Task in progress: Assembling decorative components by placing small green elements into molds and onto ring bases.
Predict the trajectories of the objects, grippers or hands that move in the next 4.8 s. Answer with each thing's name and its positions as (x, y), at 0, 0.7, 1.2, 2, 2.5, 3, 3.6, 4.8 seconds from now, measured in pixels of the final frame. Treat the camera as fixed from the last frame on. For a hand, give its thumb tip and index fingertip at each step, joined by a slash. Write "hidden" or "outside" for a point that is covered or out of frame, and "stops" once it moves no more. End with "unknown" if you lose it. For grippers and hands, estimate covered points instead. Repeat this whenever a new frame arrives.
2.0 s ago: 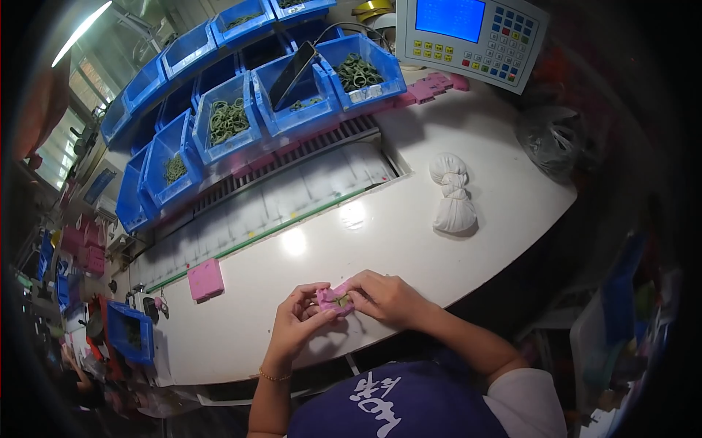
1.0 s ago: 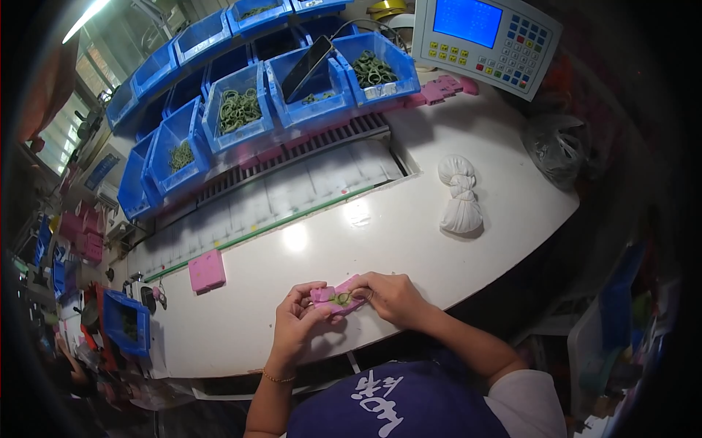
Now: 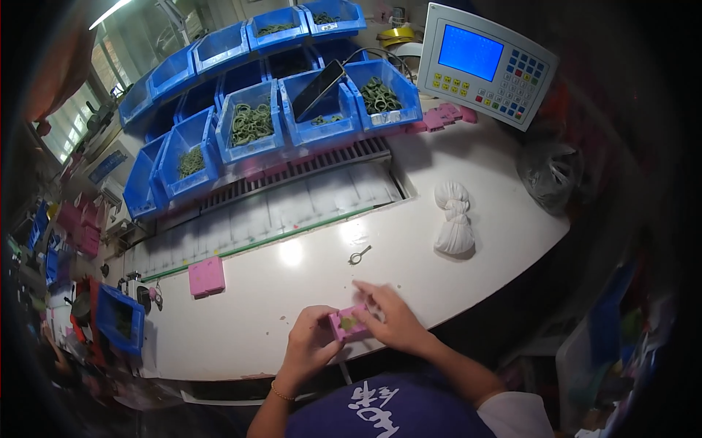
pink rubber mold: (350, 323) (309, 291) (318, 272) (357, 280) (365, 300) (267, 296) (261, 277) (131, 253)
white knotted cloth pouch: (453, 219) (461, 217) (352, 266) (432, 249) stops
green wax ring with stem: (356, 258) (356, 258) (356, 258) (356, 258) (356, 258) (356, 258) (356, 258) (341, 289)
left hand: (346, 338)/(330, 309) (289, 264)/(324, 267) (302, 250)/(342, 275) (325, 270)/(359, 270) (348, 298)/(372, 294) (284, 304)/(265, 290) (269, 281)/(252, 278) (344, 294)/(354, 286)
right hand: (363, 309)/(366, 275) (459, 206)/(466, 189) (360, 292)/(343, 275) (368, 275)/(368, 254) (362, 296)/(353, 283) (490, 163)/(501, 149) (531, 107)/(551, 101) (357, 301)/(356, 294)

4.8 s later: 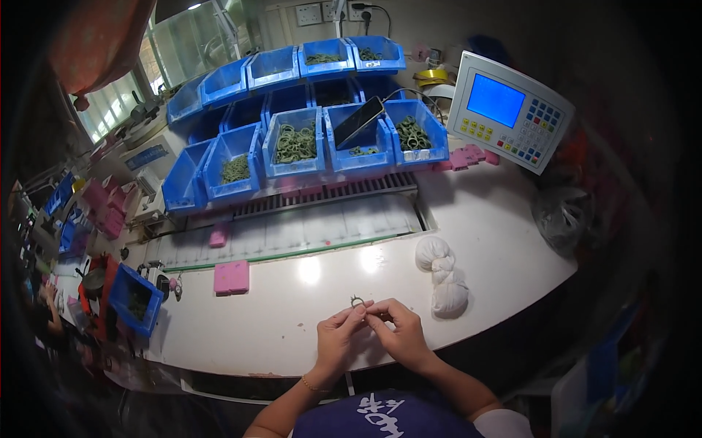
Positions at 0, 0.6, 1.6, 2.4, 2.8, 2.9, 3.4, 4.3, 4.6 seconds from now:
pink rubber mold: (240, 277) (240, 277) (240, 277) (240, 277) (240, 277) (240, 277) (240, 277) (326, 305) (333, 315)
green wax ring with stem: (358, 303) (363, 303) (360, 312) (335, 308) (304, 279) (287, 268) hidden hidden hidden
left hand: (359, 309)/(369, 304) (351, 324)/(367, 321) (357, 343)/(361, 345) (332, 323)/(338, 318) (306, 292)/(310, 293) (286, 276)/(289, 278) (196, 136)/(193, 146) (332, 315)/(316, 290) (343, 329)/(329, 302)
right hand: (370, 316)/(370, 310) (371, 309)/(363, 309) (366, 317)/(365, 316) (344, 313)/(342, 312) (330, 293)/(322, 292) (321, 301)/(317, 299) (314, 305)/(311, 304) (335, 300)/(325, 297) (339, 315)/(330, 301)

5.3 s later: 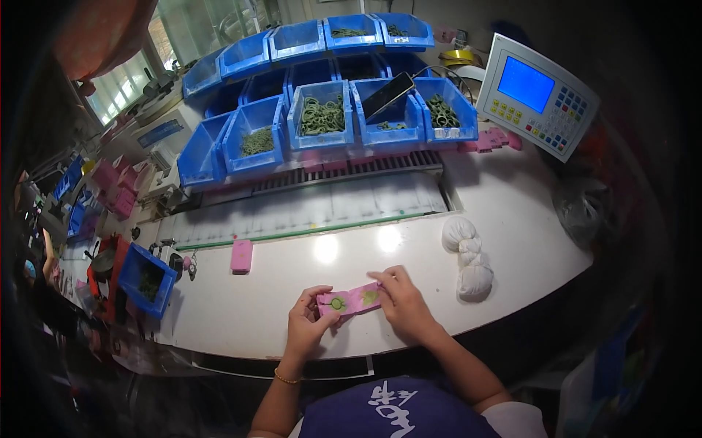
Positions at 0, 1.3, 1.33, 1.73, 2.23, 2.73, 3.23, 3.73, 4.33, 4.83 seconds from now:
pink rubber mold: (351, 300) (362, 299) (362, 299) (360, 297) (354, 300) (376, 297) (343, 302) (361, 320) (371, 318) (359, 301)
white knotted cloth pouch: (468, 258) (468, 258) (468, 258) (468, 258) (468, 258) (468, 258) (468, 258) (468, 258) (468, 258) (438, 258)
green wax ring with stem: (337, 303) (371, 297) (371, 297) (366, 298) (359, 300) (400, 249) (406, 249) stops
left hand: (339, 312)/(331, 288) (356, 307)/(352, 286) (355, 307)/(351, 286) (354, 309)/(352, 285) (343, 306)/(344, 286) (367, 313)/(353, 287) (312, 280)/(350, 275) (337, 289)/(367, 299) (349, 288)/(373, 303) (336, 269)/(366, 276)
right hand: (382, 290)/(376, 270) (371, 296)/(371, 290) (371, 296)/(372, 290) (362, 300)/(366, 300) (361, 302)/(365, 301) (392, 272)/(390, 261) (368, 336)/(361, 325) (371, 296)/(369, 280) (394, 281)/(399, 275) (436, 276)/(432, 249)

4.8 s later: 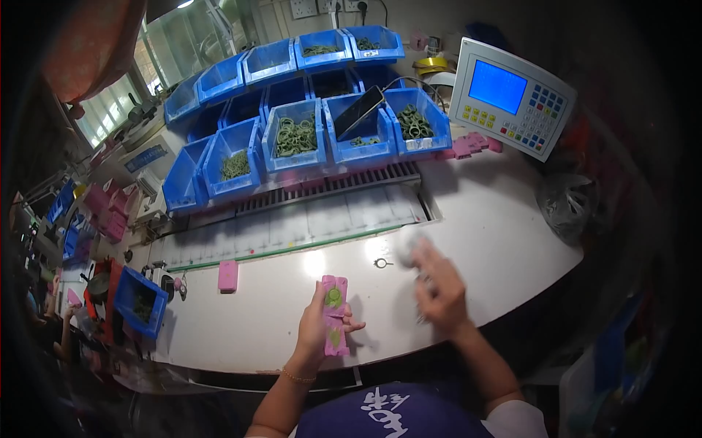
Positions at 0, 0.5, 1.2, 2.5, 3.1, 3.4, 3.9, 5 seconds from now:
pink rubber mold: (335, 315) (332, 295) (350, 307) (314, 313) (248, 226) (165, 242) stops
white knotted cloth pouch: (418, 268) (362, 339) (451, 263) stops
green wax ring with stem: (381, 263) (381, 263) (381, 263) (384, 261) (388, 256) (352, 284) (358, 293) (354, 287)
left hand: (319, 283)/(350, 289) (311, 274)/(343, 290) (319, 294)/(354, 292) (320, 321)/(301, 301) (263, 231)/(249, 221) (347, 294)/(352, 286) (347, 306)/(358, 303) (331, 378)/(331, 376)
right hand: (418, 286)/(412, 259) (379, 347)/(356, 330) (363, 306)/(361, 290) (394, 267)/(398, 260) (396, 267)/(400, 261) (364, 294)/(373, 277) (366, 299)/(360, 297) (360, 294)/(358, 289)

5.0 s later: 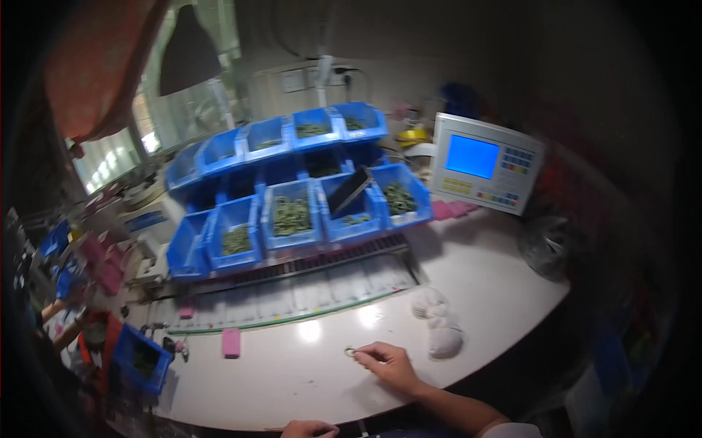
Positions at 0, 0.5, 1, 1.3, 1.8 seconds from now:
pink rubber mold: (230, 343) (230, 343) (230, 343) (254, 342) (341, 379)
left hand: (336, 433)/(335, 431) outside (249, 366)/(235, 367) (269, 347)/(251, 340) (350, 389)/(338, 370)
right hand: (356, 358)/(354, 353) (257, 191)/(260, 191) (341, 335)/(337, 329) (363, 375)/(358, 366) (346, 381)/(337, 367)

